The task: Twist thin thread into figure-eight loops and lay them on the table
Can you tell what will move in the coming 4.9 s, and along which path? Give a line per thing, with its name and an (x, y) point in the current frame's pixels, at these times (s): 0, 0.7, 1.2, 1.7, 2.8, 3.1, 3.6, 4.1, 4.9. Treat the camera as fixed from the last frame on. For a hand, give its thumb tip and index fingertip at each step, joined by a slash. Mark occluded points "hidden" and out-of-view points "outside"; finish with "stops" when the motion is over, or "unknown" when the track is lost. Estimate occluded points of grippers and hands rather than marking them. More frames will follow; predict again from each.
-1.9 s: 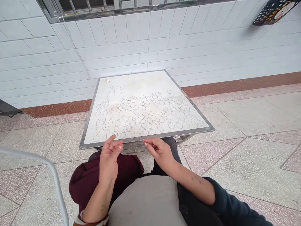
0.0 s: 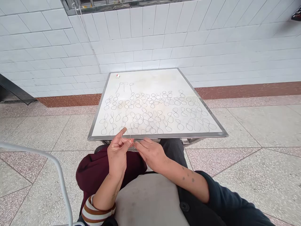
thin thread loop with tail: (134, 143) (140, 143) (141, 147) (138, 142) (143, 155) (143, 155) (141, 151) (139, 150) (138, 149)
left hand: (132, 139)/(125, 128) (142, 146)/(134, 130) (139, 144)/(132, 132) (138, 145)/(130, 132) (141, 150)/(135, 136) (142, 152)/(139, 138) (141, 146)/(135, 135) (139, 146)/(131, 134) (140, 148)/(132, 135)
right hand: (138, 146)/(134, 148) (138, 137)/(138, 137) (142, 134)/(137, 136) (140, 138)/(135, 136) (139, 147)/(138, 143) (139, 149)/(138, 145) (140, 140)/(139, 136) (137, 142)/(138, 140) (136, 140)/(136, 141)

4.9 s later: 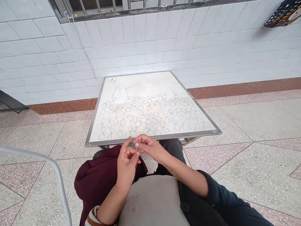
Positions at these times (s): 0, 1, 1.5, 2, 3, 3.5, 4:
thin thread loop with tail: (138, 152) (135, 154) (135, 155) (132, 156) (127, 150) (117, 148) (124, 145)
left hand: (139, 151)/(131, 138) (135, 152)/(127, 141) (135, 152)/(127, 140) (129, 149)/(121, 139) (123, 145)/(115, 137) (109, 139)/(99, 133) (117, 139)/(108, 132)
right hand: (135, 144)/(135, 144) (141, 139)/(135, 141) (139, 144)/(135, 144) (134, 154)/(133, 150) (133, 154)/(132, 156) (131, 158)/(132, 163) (131, 153)/(128, 151)

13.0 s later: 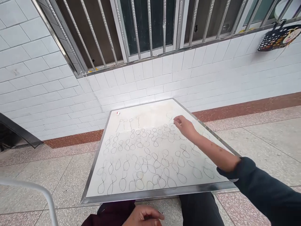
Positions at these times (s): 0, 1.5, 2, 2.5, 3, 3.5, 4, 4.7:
thin thread loop: (171, 119) outside outside outside outside outside outside (120, 223)
left hand: (157, 215)/(161, 213) outside/(125, 206) outside/(124, 205) outside/(98, 206) outside/(111, 207) outside/(84, 206) outside/(98, 209) (113, 225)/(102, 205)
right hand: (175, 123)/(174, 122) outside (150, 222)/(141, 216) (158, 215)/(156, 217) outside outside outside outside

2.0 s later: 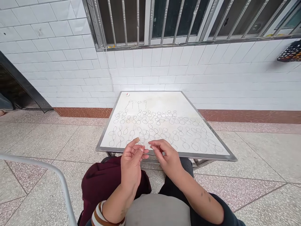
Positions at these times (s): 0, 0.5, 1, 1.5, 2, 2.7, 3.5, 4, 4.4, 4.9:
thin thread loop: (148, 148) (142, 148) (141, 155) (138, 149) (133, 151) (134, 148) (134, 153) (140, 166) (149, 162) (145, 165)
left hand: (143, 147)/(138, 139) (128, 143)/(122, 136) (135, 147)/(130, 139) (120, 142)/(113, 135) (131, 145)/(123, 136) (133, 144)/(124, 136) (121, 142)/(112, 133) (140, 155)/(130, 135) (147, 155)/(139, 140) (146, 154)/(142, 143)
right hand: (154, 147)/(149, 144) (161, 142)/(159, 146) (146, 158)/(145, 156) (157, 152)/(160, 152) (138, 157)/(135, 154) (142, 154)/(139, 159) (152, 161)/(148, 163) (148, 153)/(144, 150) (149, 151)/(149, 154) (149, 154)/(149, 156)

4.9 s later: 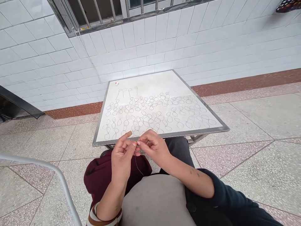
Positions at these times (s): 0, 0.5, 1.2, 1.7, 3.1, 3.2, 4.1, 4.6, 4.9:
thin thread loop: (136, 154) (134, 154) (135, 152) (135, 151) (140, 149) (140, 150) (141, 158) (144, 158) (143, 152)
left hand: (135, 143)/(131, 133) (135, 141)/(130, 133) (138, 144)/(133, 132) (136, 143)/(132, 132) (143, 147)/(131, 130) (144, 148)/(132, 130) (148, 153)/(135, 135) (149, 153)/(134, 137) (146, 149)/(133, 137)
right hand: (139, 143)/(140, 145) (138, 144)/(137, 143) (139, 141)/(139, 142) (139, 141)/(139, 142) (141, 139)/(137, 142) (139, 141)/(137, 144) (137, 153)/(136, 158) (142, 154)/(140, 158) (141, 146)/(140, 149)

